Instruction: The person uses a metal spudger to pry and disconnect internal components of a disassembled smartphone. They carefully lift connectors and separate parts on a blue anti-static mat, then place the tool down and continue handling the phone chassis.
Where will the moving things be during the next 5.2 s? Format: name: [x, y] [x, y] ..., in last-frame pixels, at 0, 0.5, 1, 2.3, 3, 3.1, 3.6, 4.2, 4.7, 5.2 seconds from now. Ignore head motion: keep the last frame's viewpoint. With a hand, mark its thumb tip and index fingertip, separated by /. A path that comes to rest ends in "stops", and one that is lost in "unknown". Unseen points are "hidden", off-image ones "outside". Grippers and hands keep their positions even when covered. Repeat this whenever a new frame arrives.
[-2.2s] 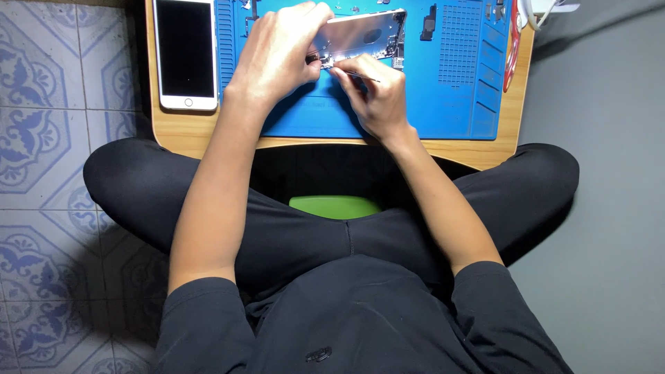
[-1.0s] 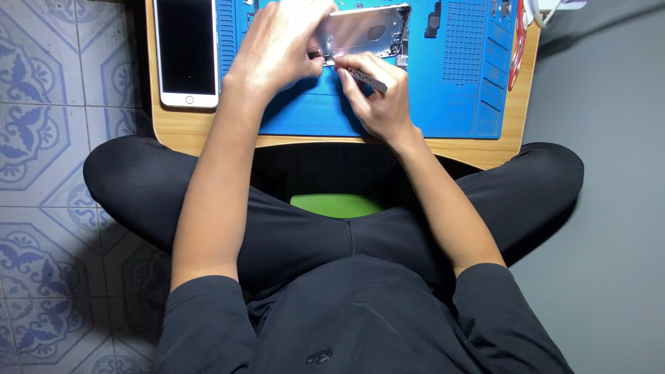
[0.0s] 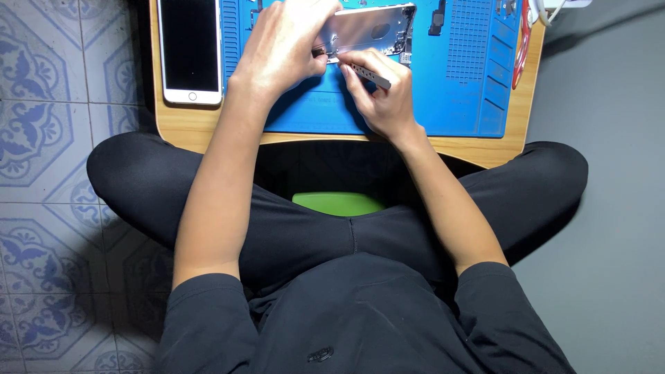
metal tweezers: [367, 74] [511, 38] [487, 8] [486, 26] stops
blue plastic pry tool: hidden hidden hidden hidden hidden outside outside [355, 60] [350, 42] [347, 39]
right hand: [344, 70]/[340, 59] [507, 21]/outside [492, 11]/outside outside outside outside [351, 60]/[360, 46] [352, 76]/[361, 38] [343, 58]/[363, 20] [339, 53]/[359, 18]

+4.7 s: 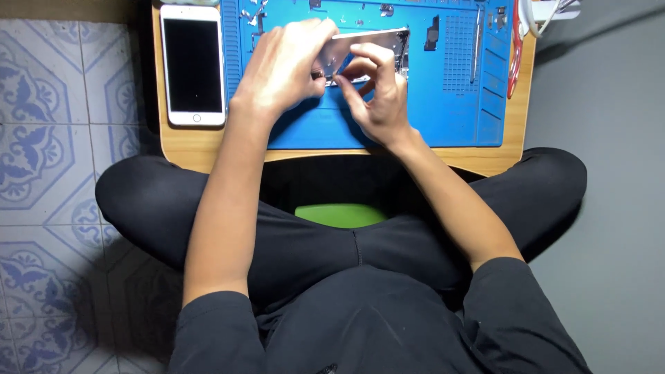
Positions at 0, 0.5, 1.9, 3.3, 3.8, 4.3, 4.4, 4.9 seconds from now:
blue plastic pry tool: [344, 64] [341, 61] [337, 62] [326, 49] [328, 45] hidden hidden hidden
left hand: [315, 74]/[325, 38] [315, 71]/[325, 38] [318, 69]/[326, 43] [316, 71]/[329, 35] [316, 67]/[331, 27] [320, 65]/[333, 21] [319, 63]/[330, 22] [316, 62]/[328, 25]
right hand: [337, 79]/[356, 45] [334, 74]/[352, 43] [333, 76]/[345, 49] [326, 54]/[329, 42] [327, 47]/[329, 34] [326, 43]/[327, 28] [327, 45]/[328, 29] [327, 49]/[328, 33]

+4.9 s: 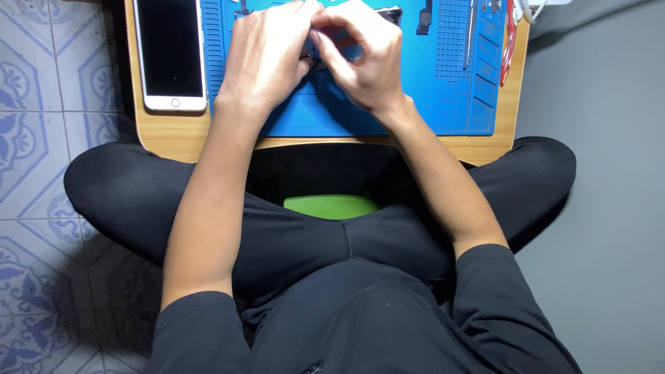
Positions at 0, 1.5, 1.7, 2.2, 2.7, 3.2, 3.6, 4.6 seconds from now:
silver phone chassis: [348, 39] [349, 37] [348, 38] [349, 38] [349, 37] [341, 38] [379, 47] [386, 34]
left hand: [304, 48]/[315, 7] [307, 51]/[317, 12] [306, 50]/[315, 8] [301, 49]/[316, 2] [303, 46]/[317, 8] [308, 43]/[314, 0] [337, 54]/[349, 1] [357, 79]/[361, 25]
right hand: [315, 33]/[316, 16] [313, 33]/[313, 22] [318, 40]/[310, 19] [314, 34]/[314, 19] [314, 33]/[318, 25] [377, 10]/outside [356, 95]/[351, 84] [357, 96]/[365, 92]

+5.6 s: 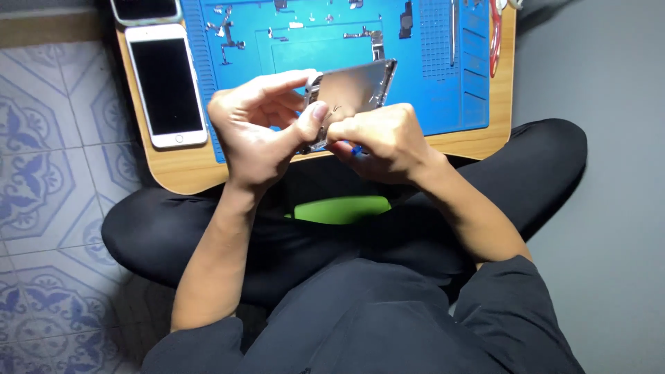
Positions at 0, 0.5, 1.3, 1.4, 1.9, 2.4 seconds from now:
silver phone chassis: [349, 99] [349, 101] [362, 100] [362, 99] [331, 97] [300, 89]
blue plastic pry tool: [356, 151] [346, 154] [347, 148] [348, 148] [350, 149] [480, 129]
left hand: [322, 112]/[309, 80] [305, 96]/[295, 75] [310, 98]/[305, 76] [312, 98]/[306, 76] [283, 80]/[278, 66] [249, 85]/[240, 72]
right hand: [336, 141]/[333, 140] [328, 133]/[325, 121] [330, 126]/[325, 122] [330, 126]/[327, 122] [330, 133]/[334, 127] [462, 112]/[458, 89]

